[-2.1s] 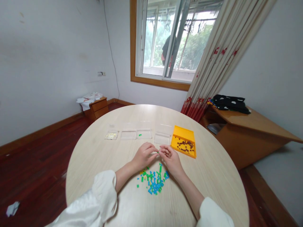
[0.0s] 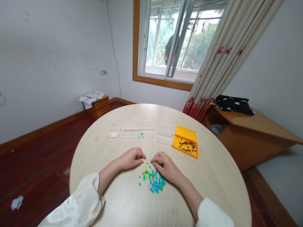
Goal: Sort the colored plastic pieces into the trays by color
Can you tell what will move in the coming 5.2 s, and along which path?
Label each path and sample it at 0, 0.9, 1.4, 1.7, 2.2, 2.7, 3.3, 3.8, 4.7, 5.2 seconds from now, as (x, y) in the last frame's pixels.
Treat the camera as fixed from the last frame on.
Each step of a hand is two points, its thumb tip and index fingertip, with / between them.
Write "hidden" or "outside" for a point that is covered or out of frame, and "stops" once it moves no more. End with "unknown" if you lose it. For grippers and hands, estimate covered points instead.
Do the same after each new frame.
tiny yellow plastic piece: (151, 163) (151, 163) (153, 162) (153, 158) (152, 157) (153, 157) (139, 141) (126, 132) hidden hidden
tiny yellow plastic piece: (145, 163) (145, 162) (146, 158) (147, 157) (150, 157) (152, 158) (139, 141) (126, 132) hidden hidden
left hand: (143, 161)/(146, 161) (144, 161)/(145, 162) (144, 158)/(145, 159) (145, 158)/(146, 159) (150, 158)/(150, 159) (153, 158)/(152, 159) (137, 142)/(138, 143) (126, 132)/(126, 128) (137, 168)/(141, 165) (135, 162)/(138, 165)
right hand: (155, 162)/(150, 164) (153, 164)/(150, 166) (154, 161)/(152, 163) (155, 159)/(152, 159) (153, 156)/(153, 157) (152, 156)/(153, 157) (152, 156)/(151, 154) (151, 157)/(150, 153) (150, 169)/(144, 172) (149, 170)/(145, 171)

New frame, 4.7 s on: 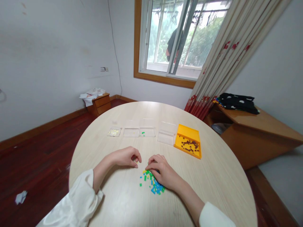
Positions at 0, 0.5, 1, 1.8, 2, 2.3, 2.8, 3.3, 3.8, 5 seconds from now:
small yellow plastic piece: (146, 168) (147, 168) (148, 166) (152, 156) (152, 156) (151, 158) (131, 134) (128, 132) hidden (128, 134)
long yellow plastic piece: (144, 172) (144, 172) (144, 172) (144, 172) (144, 172) (144, 172) (144, 172) (144, 172) (145, 171) (149, 160)
left hand: (137, 168)/(141, 165) (136, 162)/(139, 165) (140, 160)/(143, 162) (146, 158)/(147, 158) (148, 157)/(148, 157) (151, 159)/(151, 159) (131, 135)/(132, 136) (128, 132)/(128, 130) (137, 143)/(138, 144) (135, 172)/(136, 173)
right hand: (150, 169)/(145, 172) (149, 170)/(146, 171) (150, 169)/(147, 170) (154, 157)/(151, 158) (153, 157)/(151, 158) (153, 157)/(150, 158) (154, 158)/(151, 156) (145, 171)/(143, 171) (146, 172)/(143, 173) (151, 162)/(148, 163)

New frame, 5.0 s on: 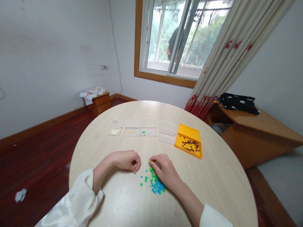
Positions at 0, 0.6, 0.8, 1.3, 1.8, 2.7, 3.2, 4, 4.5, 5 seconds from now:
long yellow plastic piece: (150, 160) (150, 158) (150, 158) (132, 132) (129, 133) stops
small yellow plastic piece: hidden hidden hidden hidden hidden (150, 168) (153, 165) (155, 157) (153, 158) (152, 158)
left hand: (135, 172)/(136, 173) (150, 160)/(150, 160) (151, 160)/(151, 161) (132, 134)/(133, 134) (129, 133)/(130, 129) (146, 158)/(144, 160) (149, 177)/(153, 177) (150, 155)/(150, 156) (156, 160)/(155, 162) (153, 156)/(151, 157)
right hand: (151, 162)/(149, 163) (152, 159)/(151, 161) (152, 160)/(151, 161) (151, 164)/(148, 162) (150, 171)/(148, 172) (152, 168)/(151, 170) (154, 164)/(153, 167) (156, 157)/(155, 160) stops

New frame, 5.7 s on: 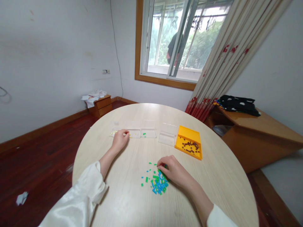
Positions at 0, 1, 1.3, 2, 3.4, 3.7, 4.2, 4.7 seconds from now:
tiny yellow plastic piece: hidden (158, 170) (158, 165) (156, 160) (129, 133) (129, 133) hidden hidden
small yellow plastic piece: hidden hidden hidden hidden hidden (152, 183) (153, 183) (154, 165)
left hand: (128, 133)/(130, 133) (129, 133)/(130, 133) (132, 134)/(133, 135) (158, 162)/(157, 163) (128, 134)/(130, 134) (128, 134)/(130, 134) (129, 134)/(130, 133) (141, 142)/(142, 142)
right hand: (160, 167)/(157, 169) (162, 171)/(158, 173) (160, 165)/(158, 167) (157, 160)/(155, 162) (155, 184)/(156, 184) (154, 184)/(154, 185) (153, 183)/(154, 185) (156, 163)/(155, 166)

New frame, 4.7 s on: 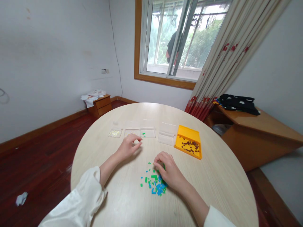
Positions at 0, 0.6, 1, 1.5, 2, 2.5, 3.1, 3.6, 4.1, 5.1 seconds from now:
small yellow plastic piece: (154, 165) (156, 158) (133, 134) (128, 133) hidden hidden hidden hidden hidden hidden
small green plastic piece: hidden hidden (155, 165) (155, 165) (155, 165) (155, 165) (155, 163) (157, 158) (155, 160) (144, 132)
small green plastic piece: (149, 163) (149, 163) (149, 163) (149, 163) (149, 163) (149, 163) (151, 163) (151, 157) (154, 160) (144, 132)
left hand: (141, 142)/(142, 142) (156, 160)/(155, 161) (133, 135)/(134, 135) (128, 132)/(129, 133) (129, 132)/(129, 127) (140, 142)/(142, 141) (150, 164)/(152, 163) (150, 159)/(152, 161) (153, 161)/(155, 162) (143, 132)/(145, 132)
right hand: (155, 163)/(155, 166) (157, 157)/(157, 162) (162, 155)/(159, 157) (163, 163)/(161, 165) (165, 163)/(161, 164) (158, 167)/(156, 164) (158, 163)/(158, 166) (159, 159)/(159, 162) (157, 160)/(156, 164) (160, 158)/(156, 156)

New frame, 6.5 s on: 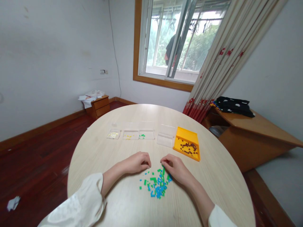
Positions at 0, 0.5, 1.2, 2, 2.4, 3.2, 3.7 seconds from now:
tiny green plastic piece: (150, 166) (150, 158) (149, 158) hidden hidden hidden hidden
green plastic tile: (159, 170) (159, 170) (158, 168) (159, 159) hidden hidden hidden
long green plastic piece: hidden hidden hidden hidden hidden (163, 167) (152, 163)
left hand: (148, 167)/(151, 170) (150, 160)/(151, 161) (150, 160)/(150, 161) (155, 158)/(155, 162) (155, 160)/(157, 165) (152, 157)/(152, 160) (152, 159)/(157, 164)
right hand: (163, 162)/(160, 164) (160, 172)/(158, 172) (160, 169)/(158, 171) (161, 159)/(159, 160) (161, 158)/(158, 157) (163, 167)/(163, 169) (162, 157)/(160, 157)

